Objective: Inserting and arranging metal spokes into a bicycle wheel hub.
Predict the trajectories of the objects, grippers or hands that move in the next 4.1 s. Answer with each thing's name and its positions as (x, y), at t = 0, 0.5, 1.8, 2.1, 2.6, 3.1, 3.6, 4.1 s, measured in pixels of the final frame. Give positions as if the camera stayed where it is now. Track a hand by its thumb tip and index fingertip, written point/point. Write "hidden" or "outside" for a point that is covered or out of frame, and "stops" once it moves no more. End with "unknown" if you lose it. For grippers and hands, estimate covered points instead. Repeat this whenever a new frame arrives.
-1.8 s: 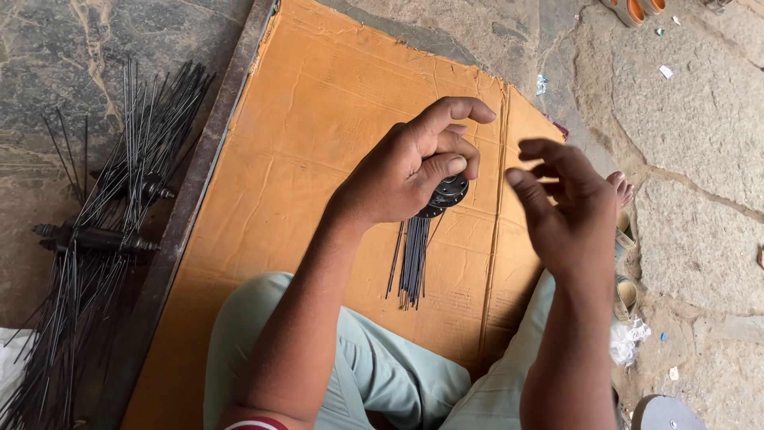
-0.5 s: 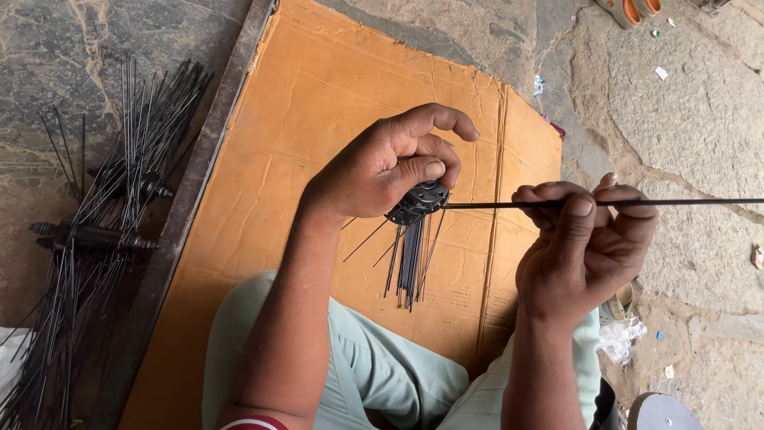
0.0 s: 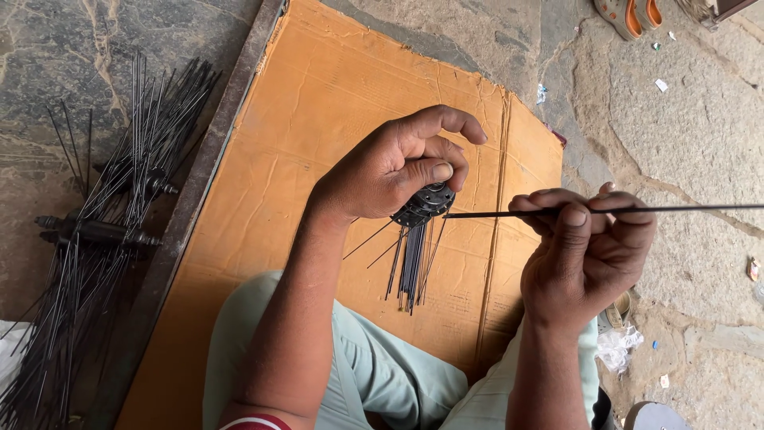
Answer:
black bicycle wheel hub: (425, 204) (427, 205) (431, 208) (430, 208) (432, 205) (442, 213) (431, 215) (433, 222)
small bunch of black spokes: (603, 211) (609, 222) (613, 213) (609, 207) (510, 188) (607, 170) (626, 151) (612, 143)
left hand: (451, 171)/(477, 138) (455, 172)/(478, 140) (459, 176)/(484, 140) (457, 176)/(482, 139) (459, 171)/(484, 136) (469, 182)/(493, 149) (459, 184)/(485, 154) (460, 193)/(484, 160)
right hand: (580, 204)/(593, 204) (585, 214)/(597, 218) (550, 207)/(554, 207) (541, 205)/(544, 206) (491, 219)/(488, 208) (536, 194)/(524, 199) (705, 138)/(676, 119) (600, 150)/(590, 151)

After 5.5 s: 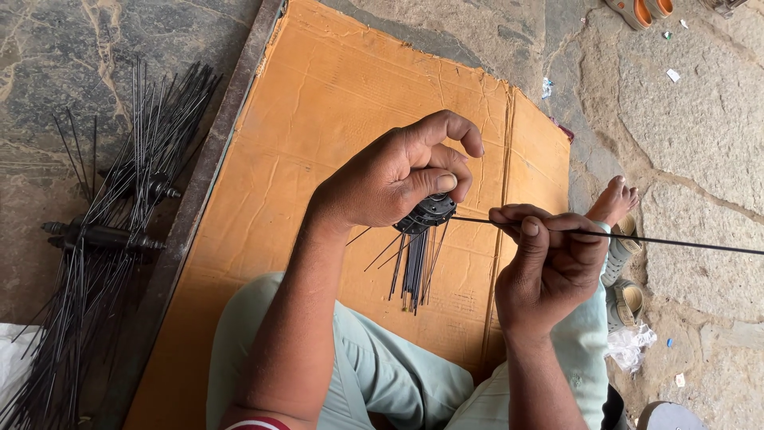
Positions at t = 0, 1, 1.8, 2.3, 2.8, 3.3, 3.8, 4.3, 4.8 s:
black bicycle wheel hub: (429, 213) (431, 211) (426, 199) (424, 188) (422, 185) (429, 184) stops
small bunch of black spokes: hidden hidden hidden hidden (529, 200) (584, 210) (551, 180) (563, 202) (484, 186)
left hand: (455, 181)/(472, 151) (453, 180)/(475, 148) (450, 170)/(461, 140) (445, 160)/(449, 129) (445, 152)/(446, 126) (451, 152)/(453, 130) (445, 151)/(452, 130) (451, 150)/(456, 126) (457, 151)/(452, 126)
right hand: (535, 217)/(550, 214) (534, 230)/(540, 219) (469, 215)/(481, 193) (425, 240)/(429, 246) (520, 202)/(519, 193) (532, 203)/(544, 201) (497, 188)/(504, 174) (508, 200)/(515, 197) (462, 197)/(475, 171)

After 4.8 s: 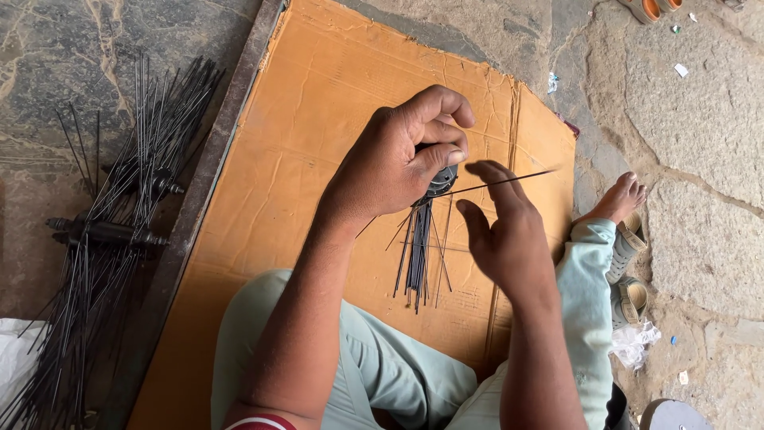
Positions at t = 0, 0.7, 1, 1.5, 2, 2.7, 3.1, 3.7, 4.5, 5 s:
black bicycle wheel hub: (438, 180) (431, 173) (427, 170) (431, 169) (440, 159) (440, 158) (437, 159) (448, 162) (443, 155) (434, 154)
small bunch of black spokes: hidden hidden hidden (443, 254) (588, 206) (585, 190) (575, 167) (580, 191) hidden hidden
left hand: (466, 147)/(462, 123) (450, 136)/(447, 117) (448, 136)/(444, 116) (453, 137)/(449, 117) (458, 124)/(453, 103) (459, 124)/(453, 105) (457, 124)/(451, 107) (470, 129)/(462, 112) (465, 127)/(451, 107) (452, 122)/(434, 105)
right hand: (470, 194)/(483, 168) (435, 228)/(443, 236) (432, 241)/(437, 245) (443, 236)/(446, 239) (563, 196)/(579, 196) (529, 182)/(544, 185) (517, 170)/(532, 162) (515, 183)/(523, 185) (428, 230)/(441, 234) (469, 210)/(471, 204)

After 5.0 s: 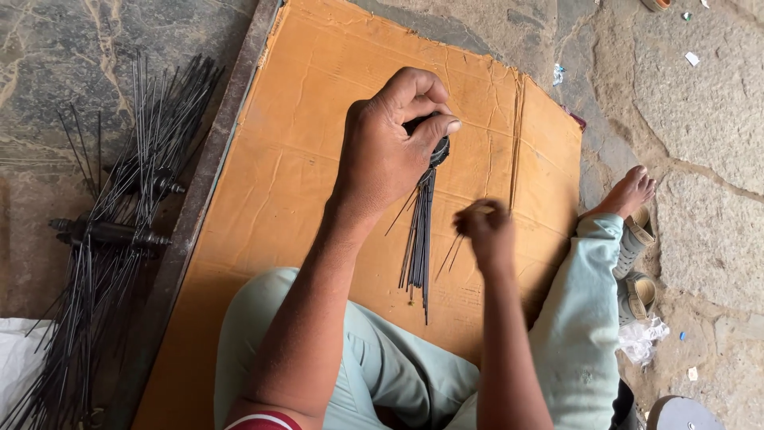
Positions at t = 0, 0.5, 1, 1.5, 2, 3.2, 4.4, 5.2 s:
black bicycle wheel hub: (438, 149) (445, 150) (447, 148) (453, 152) (452, 152) (457, 189) (442, 187) (445, 186)
small bunch of black spokes: (464, 227) (603, 184) (516, 154) (589, 172) (589, 168) hidden hidden hidden
small bunch of black spokes: hidden hidden hidden hidden hidden hidden (503, 200) (600, 211)
left hand: (457, 116)/(438, 98) (467, 120)/(449, 102) (468, 118)/(452, 99) (476, 123)/(459, 101) (475, 124)/(458, 104) (481, 158)/(487, 132) (466, 157)/(494, 112) (468, 157)/(498, 113)
right hand: (475, 206)/(477, 200) (561, 178)/(573, 180) (512, 176)/(513, 166) (506, 174)/(506, 172) (505, 171)/(503, 170) (421, 221)/(446, 151) (506, 196)/(506, 190) (609, 200)/(628, 195)

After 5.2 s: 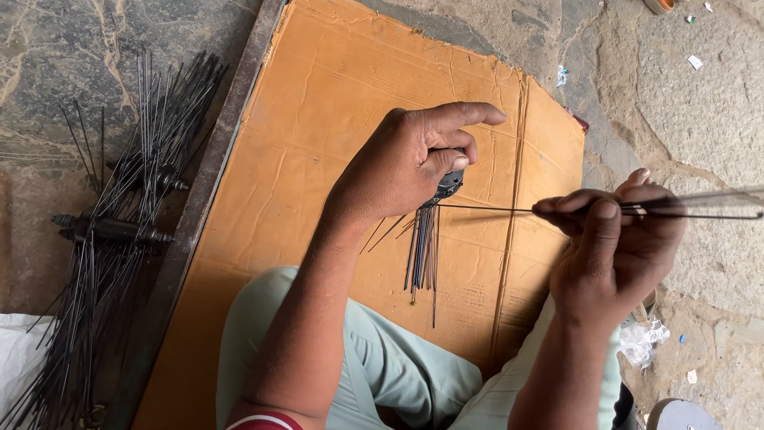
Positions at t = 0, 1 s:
right hand: (608, 201)/(627, 197) (450, 243)/(470, 220)

